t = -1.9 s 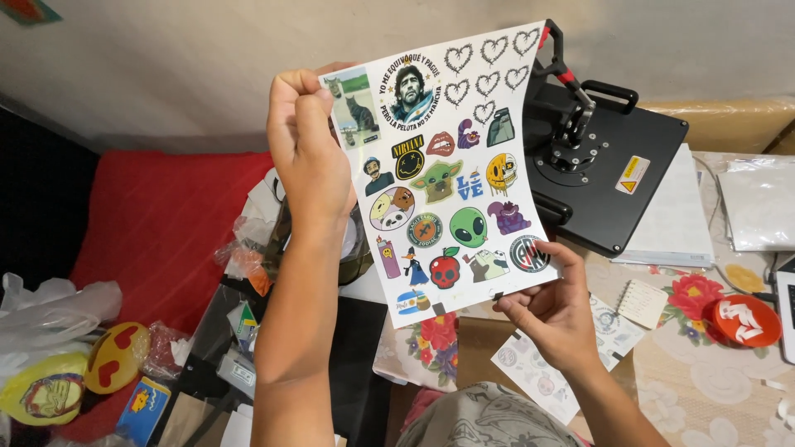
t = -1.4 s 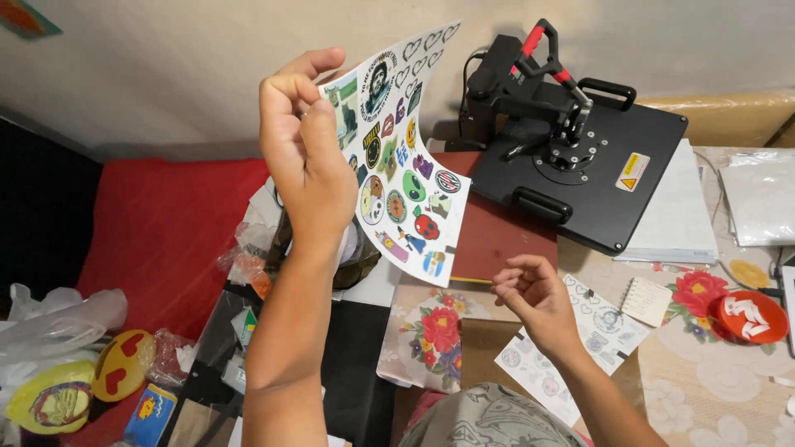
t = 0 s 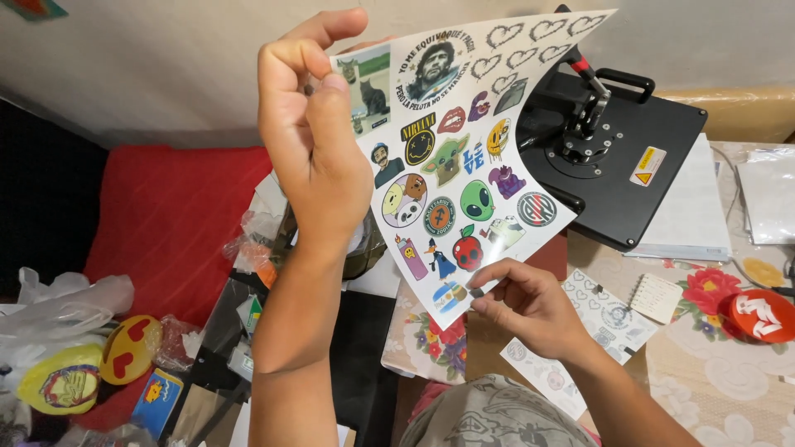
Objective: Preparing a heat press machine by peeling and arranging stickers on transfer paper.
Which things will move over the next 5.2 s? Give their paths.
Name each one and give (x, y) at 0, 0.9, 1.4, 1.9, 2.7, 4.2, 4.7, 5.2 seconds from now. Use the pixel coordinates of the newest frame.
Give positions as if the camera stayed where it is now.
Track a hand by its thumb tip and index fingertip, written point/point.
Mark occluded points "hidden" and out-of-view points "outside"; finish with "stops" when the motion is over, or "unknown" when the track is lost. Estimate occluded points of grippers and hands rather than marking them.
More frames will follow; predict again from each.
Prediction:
colorful sticker sheet: (455, 168) (461, 165) (484, 168) (468, 167) (476, 205) (451, 261) (317, 236) (320, 232)
small black tape piece: (477, 293) (495, 311) hidden hidden hidden hidden hidden hidden
left hand: (329, 84)/(332, 80) (330, 74)/(325, 82) (352, 91)/(350, 95) (341, 90)/(339, 92) (370, 105)/(371, 103) (403, 298)/(397, 292) (312, 276)/(307, 272) (320, 259)/(317, 260)
right hand: (475, 305)/(472, 292) (507, 309)/(511, 311) (520, 312)/(516, 322) (527, 299)/(536, 300) (573, 208)/(527, 213) (504, 246)/(495, 257) (521, 277)/(517, 275) (537, 274)/(530, 273)

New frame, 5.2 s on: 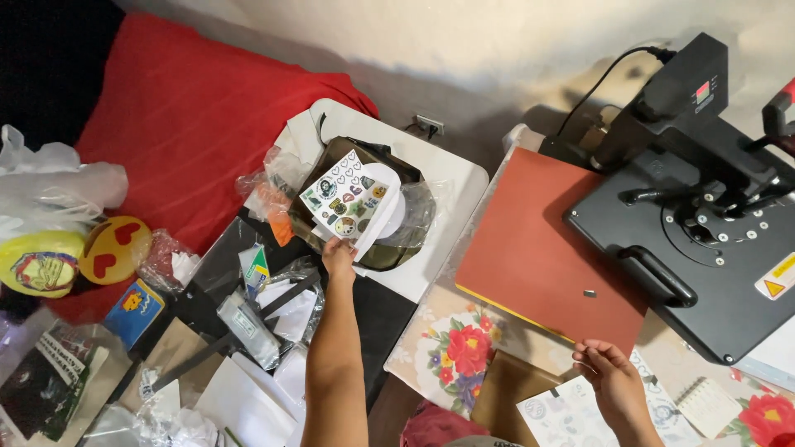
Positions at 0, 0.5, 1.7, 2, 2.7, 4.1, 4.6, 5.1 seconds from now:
colorful sticker sheet: (352, 202) (328, 231) (345, 301) stops
faded transfer paper with black tape: (591, 412) (591, 412) (591, 412) (591, 412) (591, 412) (582, 404) (576, 400) (570, 396)
left hand: (345, 236)/(340, 233) (326, 272)/(320, 264) (435, 277)/(432, 271) (581, 296)/(586, 285) (570, 291)/(571, 284) (564, 383)/(557, 357) (573, 383)/(564, 357) (570, 374)/(556, 345)
right hand: (593, 349)/(585, 344) (584, 333)/(578, 330) (583, 342)/(581, 334) (595, 367)/(594, 359) (629, 395)/(626, 384) outside outside outside

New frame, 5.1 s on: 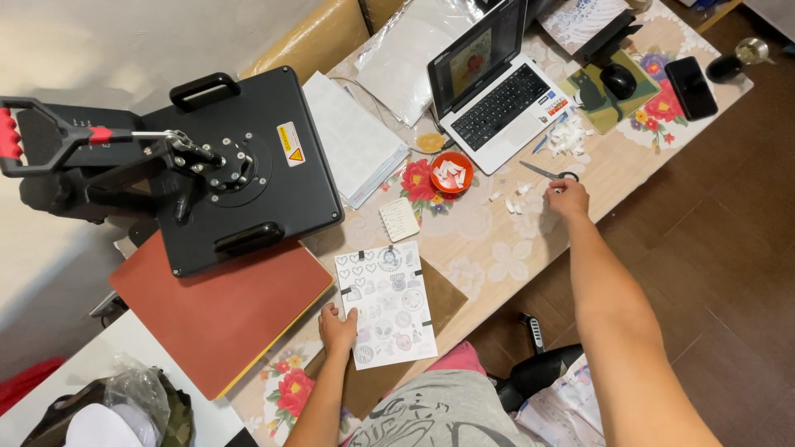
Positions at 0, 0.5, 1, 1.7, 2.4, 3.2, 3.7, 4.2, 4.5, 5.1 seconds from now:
faded transfer paper with black tape: (385, 304) (387, 303) (376, 308) (350, 319) (360, 321) (371, 345) (363, 354) (347, 357) (332, 348) (332, 318)
left hand: (354, 308)/(332, 304) (360, 301)/(352, 298) (361, 306)/(361, 298) (309, 351)/(295, 346) (310, 351)/(307, 352) (313, 413)/(344, 392) (329, 416)/(350, 399) (271, 357)/(276, 349) (215, 332)/(217, 324) (235, 341)/(240, 322)
right hand: (548, 190)/(549, 184) (538, 198)/(540, 188) (398, 275)/(389, 226) (352, 246)/(352, 246) (380, 288)/(378, 287) (396, 280)/(400, 283) (397, 277)/(400, 282) (372, 316)/(362, 293) (374, 294)/(364, 225) (364, 276)/(359, 255)

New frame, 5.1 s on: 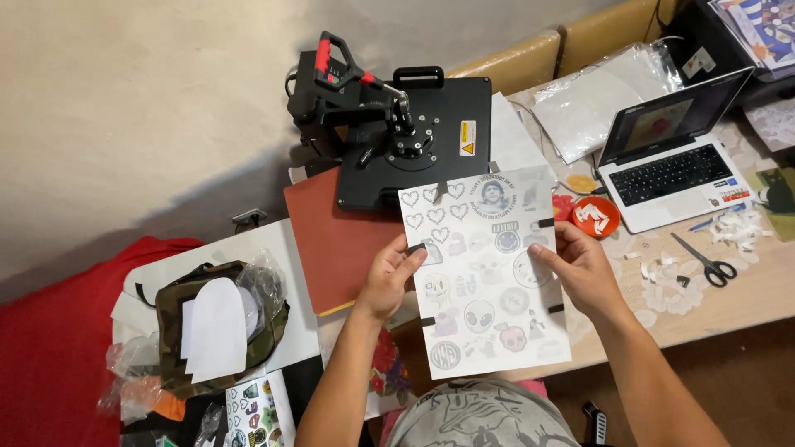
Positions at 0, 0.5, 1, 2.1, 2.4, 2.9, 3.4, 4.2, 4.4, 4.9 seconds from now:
faded transfer paper with black tape: (484, 273) (479, 282) (481, 285) (460, 261) (479, 257) (471, 305) (484, 317) (443, 314) (447, 311) (470, 284)
left hand: (428, 246)/(434, 235) (426, 252)/(432, 247) (431, 252)/(433, 260) (400, 224)/(409, 241) (429, 273)/(427, 269) (409, 273)/(427, 266) (417, 291)/(448, 286) (406, 264)/(408, 273) (409, 262)/(412, 268) (424, 271)/(420, 275)
right hand: (531, 248)/(533, 230) (522, 214)/(518, 196) (531, 212)/(514, 206) (506, 265)/(504, 260) (513, 249)/(510, 240) (548, 266)/(519, 266) (459, 300)/(462, 292) (490, 287)/(512, 306) (501, 278)/(515, 296) (495, 268)/(500, 248)

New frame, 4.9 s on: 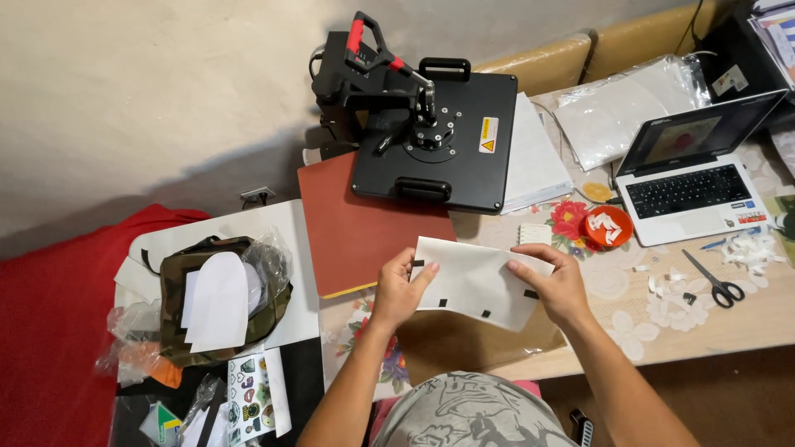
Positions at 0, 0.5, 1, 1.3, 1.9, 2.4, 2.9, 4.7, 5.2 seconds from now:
faded transfer paper with black tape: (481, 282) (488, 267) (490, 260) (491, 289) (511, 338) (496, 343) (409, 309) hidden hidden
left hand: (436, 264)/(431, 267) (475, 273)/(481, 248) (495, 275)/(492, 250) (481, 269)/(492, 263) (500, 300)/(489, 304) (480, 296)/(483, 297) (366, 294)/(373, 293) (493, 271)/(479, 260) (519, 245)/(503, 232)
right hand: (508, 268)/(514, 248) (499, 259)/(495, 250) (472, 292)/(467, 268) (505, 262)/(522, 244) (504, 287)/(509, 294) (498, 309)/(510, 319) (446, 291)/(440, 285) unknown

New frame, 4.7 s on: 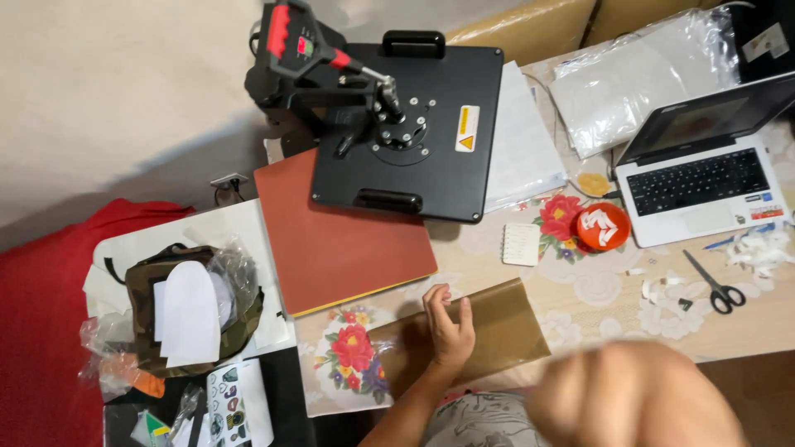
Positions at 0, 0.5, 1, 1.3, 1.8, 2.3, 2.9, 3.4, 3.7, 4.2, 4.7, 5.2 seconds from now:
blank white sheet: hidden (514, 140) (515, 140) (509, 140) (525, 183) (519, 247) (498, 341) (509, 365) (480, 435) outside (348, 322) (358, 294)
left hand: (461, 300)/(447, 287) (497, 253)/(481, 237) (508, 229)/(487, 217) (502, 274)/(498, 273) (496, 276)/(490, 277) (474, 286)/(469, 285) (471, 353)/(466, 347) (456, 390)/(446, 386) (394, 415)/(395, 405) outside (314, 365)/(309, 357) (327, 311)/(319, 305)

